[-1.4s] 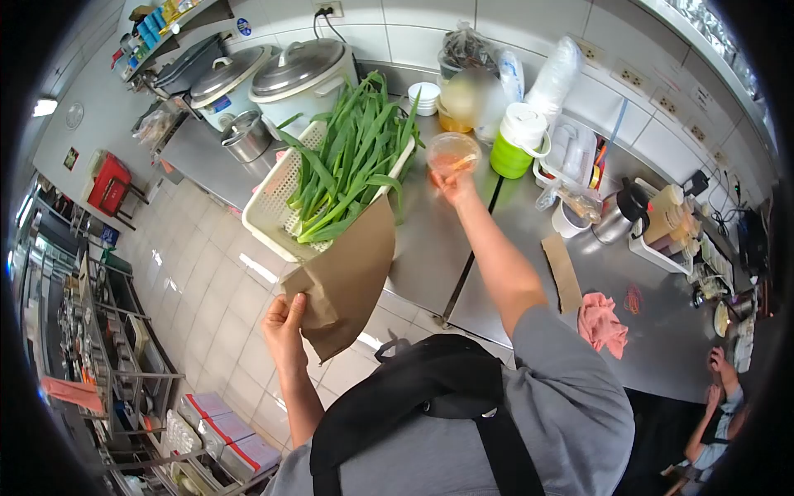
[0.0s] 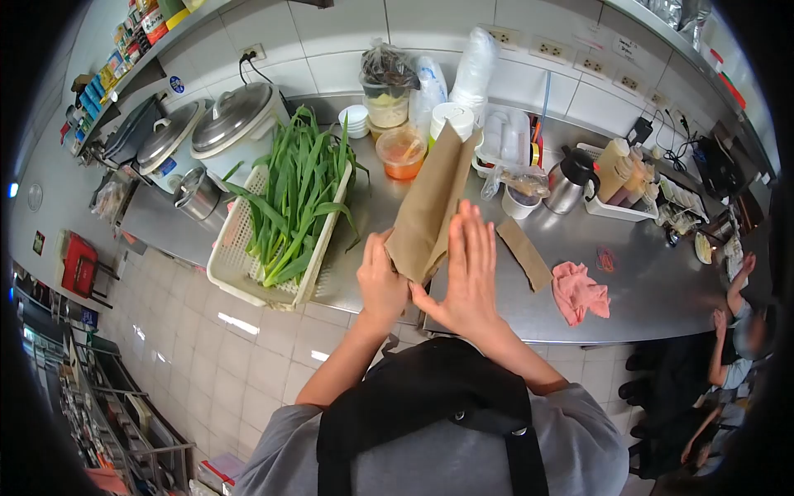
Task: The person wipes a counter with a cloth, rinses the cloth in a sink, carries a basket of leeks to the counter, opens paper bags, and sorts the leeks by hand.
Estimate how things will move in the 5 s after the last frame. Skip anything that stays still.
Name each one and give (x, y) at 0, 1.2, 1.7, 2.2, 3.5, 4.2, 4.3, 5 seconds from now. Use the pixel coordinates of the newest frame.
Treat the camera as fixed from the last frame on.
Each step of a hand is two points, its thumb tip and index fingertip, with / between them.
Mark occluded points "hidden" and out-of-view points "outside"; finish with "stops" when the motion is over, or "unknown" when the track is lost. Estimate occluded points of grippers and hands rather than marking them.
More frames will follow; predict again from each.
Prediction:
large brown paper sheet: (431, 208) (434, 259) (434, 271) (432, 258) (443, 268) (457, 268) (451, 273) (434, 265)
left hand: (395, 250)/(389, 227) (415, 253)/(409, 248) (401, 255)/(394, 255) (402, 229)/(395, 219) (397, 230)/(400, 214) (356, 246)/(351, 219) (352, 249)/(354, 225) (298, 239)/(299, 228)
right hand: (425, 279)/(457, 213) (458, 264)/(450, 242) (499, 239)/(495, 233) (458, 271)/(447, 259) (532, 274)/(519, 260) (563, 297)/(568, 297) (550, 303)/(558, 304) (452, 241)/(451, 229)

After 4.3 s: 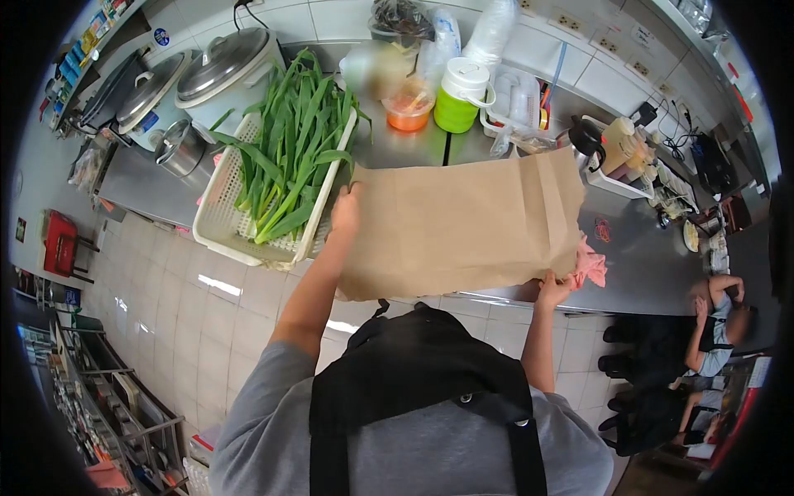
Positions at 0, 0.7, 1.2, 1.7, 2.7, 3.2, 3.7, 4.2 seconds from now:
large brown paper sheet: (459, 229) (443, 221) stops
single green leek: hidden hidden (267, 162) (261, 158) (363, 197) (349, 206) stops
left hand: (353, 201)/(356, 176) (299, 189)/(301, 177) (269, 217)/(260, 204) (242, 195)/(245, 191) (254, 188)/(246, 177) (250, 182)/(251, 186) (247, 185)/(258, 185) (261, 202)/(268, 199)
right hand: (552, 267)/(558, 269) (469, 196)/(468, 184) (258, 230)/(274, 230) (270, 172)/(282, 173) (359, 219)/(388, 212) (286, 185)/(299, 171) (262, 202)/(267, 203) (258, 189)/(270, 194)

